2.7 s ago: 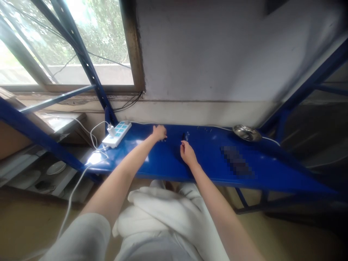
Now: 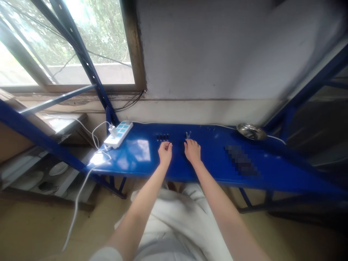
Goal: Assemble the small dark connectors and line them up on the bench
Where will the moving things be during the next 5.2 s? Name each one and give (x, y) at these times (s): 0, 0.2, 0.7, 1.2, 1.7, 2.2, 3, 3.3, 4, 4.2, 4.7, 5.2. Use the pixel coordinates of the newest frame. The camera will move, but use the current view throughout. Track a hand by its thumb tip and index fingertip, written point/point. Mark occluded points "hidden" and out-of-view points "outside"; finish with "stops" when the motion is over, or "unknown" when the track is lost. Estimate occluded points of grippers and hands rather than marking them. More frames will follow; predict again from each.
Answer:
small black connector shell: (168, 146) (168, 146) (170, 145) (174, 145) (177, 146) (178, 145) (178, 130) (172, 134) (170, 137) stops
thin clear connector insert: (188, 136) (184, 141) (181, 142) (180, 144) (181, 145) hidden hidden hidden hidden hidden hidden hidden
left hand: (170, 144)/(170, 144) (170, 144)/(169, 144) (170, 145)/(170, 144) (174, 145)/(174, 143) (177, 147)/(177, 146) (177, 147)/(176, 145) (179, 131)/(179, 131) (173, 133)/(173, 134) (171, 134)/(171, 135) (170, 135)/(171, 135) (171, 135)/(171, 134) (184, 138)/(189, 129)

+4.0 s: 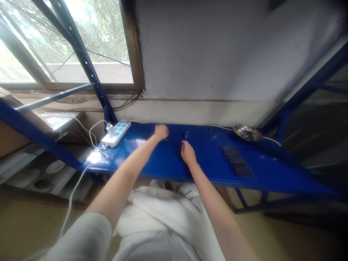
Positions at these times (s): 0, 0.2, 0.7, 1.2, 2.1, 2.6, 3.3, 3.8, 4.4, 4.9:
small black connector shell: (184, 136) (184, 136) (184, 136) (184, 136) (177, 144) (170, 146) (169, 145) (169, 145) (173, 144) (173, 146)
thin clear connector insert: (187, 134) (187, 134) (187, 134) (187, 134) (187, 134) (187, 134) (183, 140) (177, 143) (176, 144) hidden
left hand: (168, 134)/(168, 135) (168, 134)/(168, 135) (168, 135)/(169, 133) (181, 138)/(187, 129) (178, 145)/(178, 143) (170, 145)/(169, 144) (170, 145)/(169, 144) (168, 145)/(168, 143) (172, 147)/(172, 143) (172, 146)/(172, 141)
right hand: (183, 145)/(180, 142) (183, 145)/(181, 142) (183, 145)/(181, 142) (189, 144)/(186, 140) (187, 144)/(188, 138) (182, 140)/(183, 137) (188, 142)/(187, 141) (182, 144)/(180, 144) (179, 145)/(177, 144) (175, 148)/(173, 147)

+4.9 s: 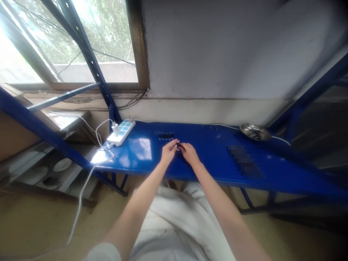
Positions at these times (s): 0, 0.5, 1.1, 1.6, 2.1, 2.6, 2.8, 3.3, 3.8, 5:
small black connector shell: (179, 145) (179, 139) (177, 137) (177, 136) (177, 136) (177, 136) (177, 136) (177, 136) (177, 137) (179, 145)
left hand: (178, 145)/(178, 140) (173, 144)/(173, 142) (172, 144)/(174, 145) (172, 144)/(174, 147) (172, 144)/(174, 148) (172, 144)/(175, 148) (172, 144)/(174, 148) (172, 145)/(174, 148) (172, 144)/(174, 148) (176, 146)/(178, 143)
right hand: (181, 146)/(178, 146) (178, 140)/(178, 140) (177, 141)/(178, 137) (189, 144)/(187, 145) (188, 145)/(187, 147) (188, 145)/(187, 147) (188, 145)/(187, 147) (185, 144)/(183, 144) (176, 139)/(177, 139) (185, 142)/(182, 146)

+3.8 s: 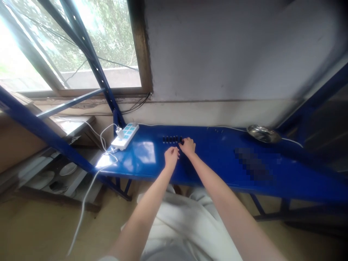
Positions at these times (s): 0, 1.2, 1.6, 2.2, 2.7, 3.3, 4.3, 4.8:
small black connector shell: (182, 141) (185, 149) (187, 150) (184, 151) (182, 152) (180, 152) (196, 137) (194, 136)
right hand: (180, 143)/(181, 142) (190, 146)/(187, 150) (190, 146)/(188, 153) (185, 148)/(184, 150) (182, 151)/(180, 153) (180, 153)/(178, 154) (194, 138)/(195, 140) (194, 138)/(194, 138)

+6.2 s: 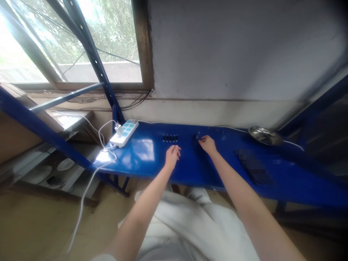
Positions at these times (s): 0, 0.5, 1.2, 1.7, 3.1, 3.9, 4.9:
small black connector shell: (177, 138) (177, 138) (178, 138) (185, 134) (199, 133) (196, 128) (191, 131)
right hand: (199, 141)/(200, 139) (176, 142)/(177, 136) (177, 142)/(176, 138) (186, 137)/(183, 135) (201, 123)/(197, 128) (198, 122)/(193, 126) (193, 127)/(190, 128)

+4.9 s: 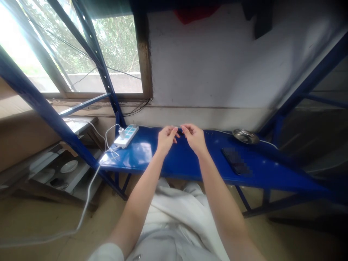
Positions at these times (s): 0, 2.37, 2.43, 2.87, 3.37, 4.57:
small black connector shell: (181, 128) (190, 138) (190, 138) (191, 139) (191, 139) (189, 137)
thin clear connector insert: (177, 128) (191, 135) stops
left hand: (178, 128)/(177, 131) (168, 150)/(169, 150) (168, 150)/(169, 150) (168, 151)/(169, 150) (168, 150)/(169, 149) (171, 143)/(172, 137)
right hand: (183, 126)/(181, 127) (188, 140)/(188, 140) stops

